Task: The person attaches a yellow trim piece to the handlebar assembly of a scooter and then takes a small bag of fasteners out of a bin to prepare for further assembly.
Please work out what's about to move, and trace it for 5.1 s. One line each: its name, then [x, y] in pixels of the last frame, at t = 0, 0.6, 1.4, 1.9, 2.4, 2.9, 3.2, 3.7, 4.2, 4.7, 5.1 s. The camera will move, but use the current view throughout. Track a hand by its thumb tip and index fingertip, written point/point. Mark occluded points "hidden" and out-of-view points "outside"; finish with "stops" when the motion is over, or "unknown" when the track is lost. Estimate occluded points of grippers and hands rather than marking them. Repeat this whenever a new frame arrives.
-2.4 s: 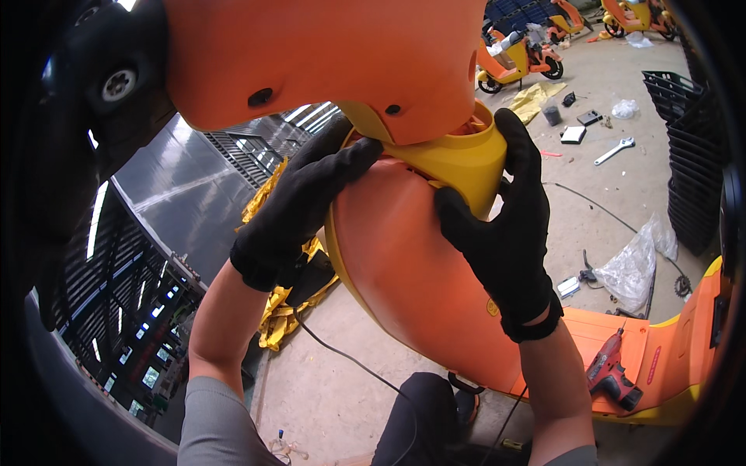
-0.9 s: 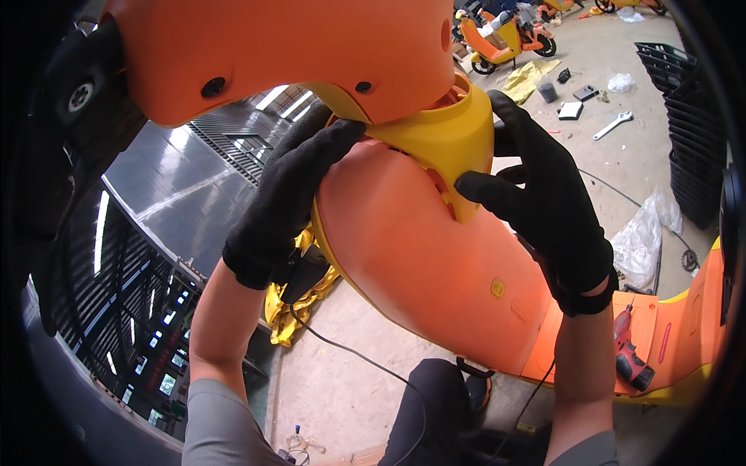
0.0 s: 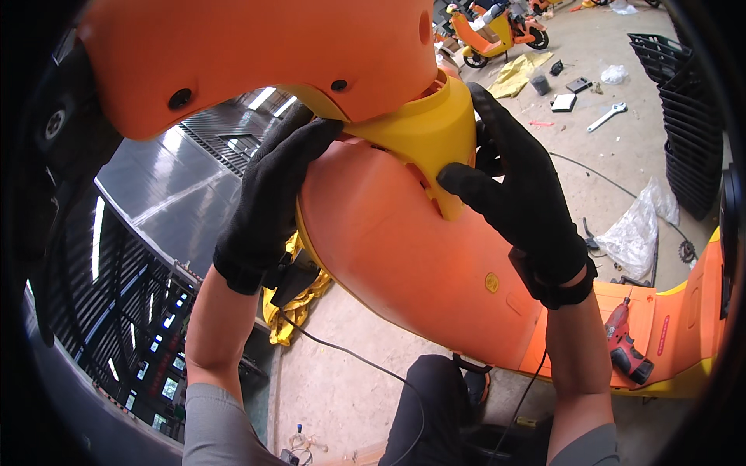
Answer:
yellow trim piece: [431, 133] [431, 136] [434, 135] [429, 128] [415, 142] [418, 141] [412, 144] [401, 150] [398, 147] [407, 153] [402, 157]
left hand: [320, 153]/[341, 114] [326, 169]/[320, 125] [347, 175]/[326, 112] [344, 177]/[330, 119] [328, 171]/[321, 124] [288, 150]/[295, 120] [290, 146]/[294, 115] [292, 149]/[291, 116] [284, 142]/[281, 103] [299, 152]/[291, 109] [311, 141]/[301, 99]
right hand: [447, 177]/[469, 101] [455, 175]/[472, 82] [463, 173]/[468, 90] [457, 168]/[458, 89] [456, 169]/[456, 95] [443, 188]/[461, 103] [443, 221]/[459, 126] [436, 238]/[444, 142] [426, 241]/[445, 127] [439, 232]/[464, 131] [471, 199]/[469, 130]

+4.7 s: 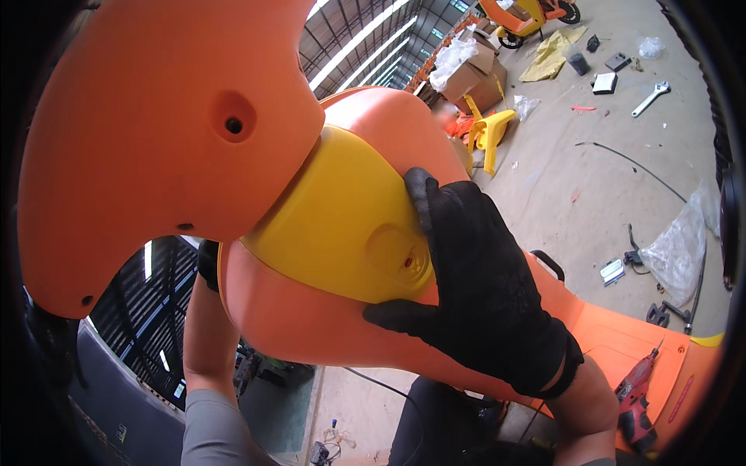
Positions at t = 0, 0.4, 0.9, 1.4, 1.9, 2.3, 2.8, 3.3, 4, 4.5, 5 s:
yellow trim piece: [340, 219] [350, 212] [359, 171] [400, 127] [412, 92] [447, 140] [372, 271] [319, 331] hidden hidden hidden
left hand: [266, 203]/[260, 154] [275, 191]/[270, 140] [252, 254]/[289, 182] [319, 285]/[311, 174] [328, 337]/[290, 201] [279, 233]/[352, 142] [313, 229]/[349, 148] [331, 240]/[371, 147] [318, 239]/[363, 152] [304, 291]/[350, 198] [301, 305]/[357, 218]
right hand: [389, 302]/[415, 178] [436, 261]/[434, 169] [326, 246]/[364, 116] [377, 179]/[402, 107] [397, 137]/[453, 32] [472, 212]/[486, 81] [436, 321]/[460, 251] [455, 319]/[529, 264] [458, 327]/[538, 284] [541, 269]/[616, 204] [512, 342]/[598, 288]

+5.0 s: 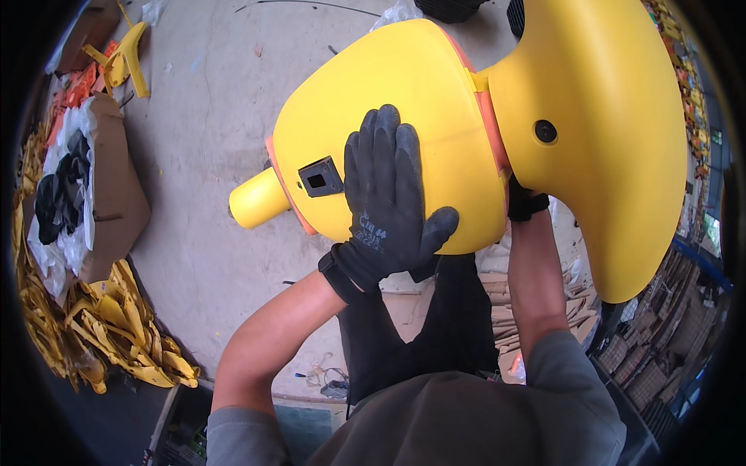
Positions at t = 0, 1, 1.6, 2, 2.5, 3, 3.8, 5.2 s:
yellow trim piece: hidden hidden hidden hidden [444, 27] [431, 41] [401, 66] [345, 84]
left hand: [452, 205]/[407, 126] [419, 232]/[367, 202] [388, 212]/[350, 213] [377, 200]/[335, 209] [374, 187]/[322, 202] [368, 193]/[318, 204] [419, 209]/[381, 193] [286, 257]/[241, 247]
right hand: [503, 117]/[505, 92] [495, 89]/[491, 62] [491, 87]/[480, 57] [461, 109]/[441, 91] [448, 96]/[421, 76] [455, 82]/[430, 71] [434, 64]/[423, 66] [395, 133]/[391, 120]

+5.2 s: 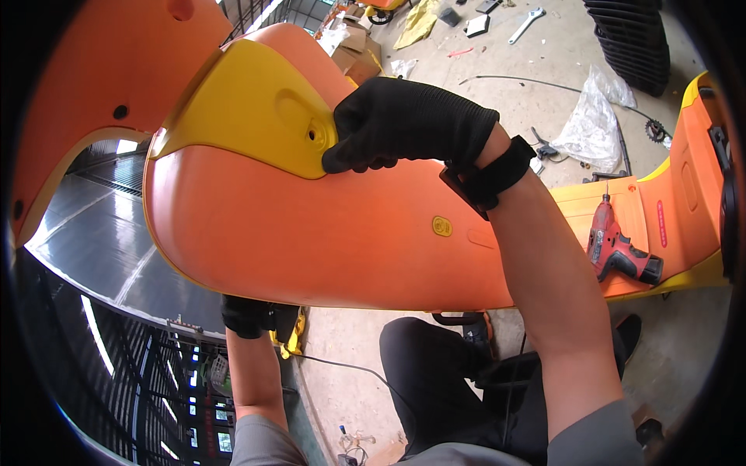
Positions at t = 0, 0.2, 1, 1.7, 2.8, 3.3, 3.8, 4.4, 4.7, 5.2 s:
yellow trim piece: [259, 111] [264, 109] [293, 103] [293, 77] hidden hidden hidden hidden hidden hidden
left hand: [250, 241]/[237, 214] [248, 234]/[239, 208] [254, 224]/[259, 198] [279, 260]/[290, 250] [514, 352]/[509, 337] [567, 348]/[567, 332] [587, 313]/[590, 301] [552, 269]/[550, 256] [568, 268]/[564, 246] [566, 252]/[571, 234]
right hand: [334, 167]/[362, 158] [340, 164]/[366, 159] [342, 161]/[374, 164] [445, 88]/[447, 98] [480, 40]/[492, 55] [568, 192]/[577, 197] [628, 283]/[634, 269] [612, 227]/[617, 222] unknown

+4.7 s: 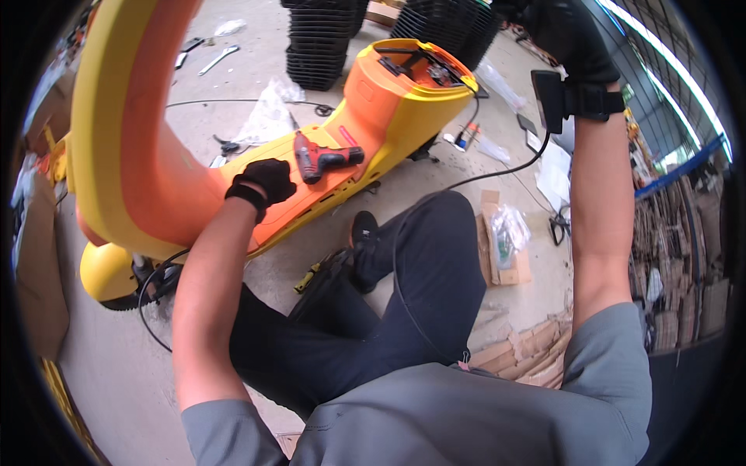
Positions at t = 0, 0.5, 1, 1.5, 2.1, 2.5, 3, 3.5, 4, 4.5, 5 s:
clear plastic bag of small parts: hidden [606, 408] [612, 403] [593, 410] [600, 405] [628, 304] [313, 116] [270, 192] [291, 217] stops
black plastic bin: [336, 303] [336, 303] [336, 303] [336, 303] [336, 303] [336, 303] [336, 303] [336, 303] [318, 305] [363, 324] [363, 325]
left hand: [292, 186]/[280, 177] [280, 194]/[277, 181] [283, 216]/[280, 206] [292, 217]/[284, 202] [288, 222]/[282, 206] [296, 210]/[287, 195] [265, 125]/[248, 108] [251, 161]/[245, 161] [269, 174]/[267, 178] [263, 188]/[256, 198] [263, 194]/[254, 202]
right hand: outside [574, 298]/[577, 304] [600, 406]/[601, 413] [594, 401]/[597, 401] [608, 386]/[609, 387] [623, 306]/[622, 302] [351, 91]/[338, 88] [270, 161]/[274, 150] [343, 298]/[327, 302] [410, 338]/[386, 342] [334, 266]/[325, 266]

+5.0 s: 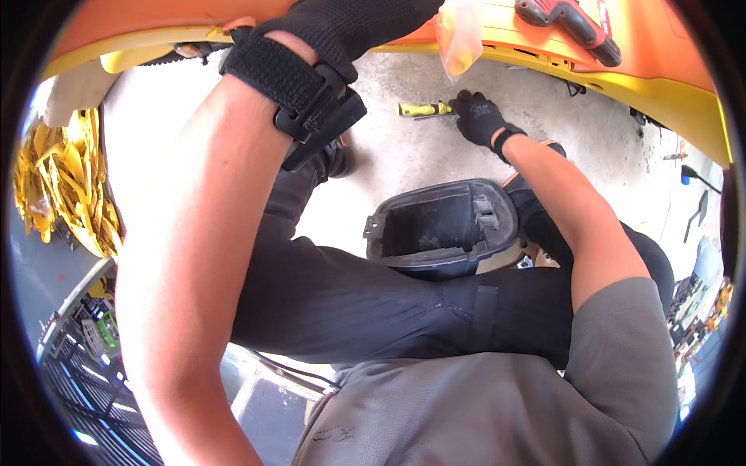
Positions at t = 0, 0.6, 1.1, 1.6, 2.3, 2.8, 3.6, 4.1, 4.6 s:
clear plastic bag of small parts: [459, 37] [455, 29] [425, 0] outside outside outside outside outside outside
small yellow clip: hidden hidden hidden hidden hidden hidden hidden [542, 268] [571, 264]
right hand: [465, 117]/[454, 107] [438, 102]/[437, 96] [671, 134]/[672, 139] [606, 277]/[603, 281] unknown

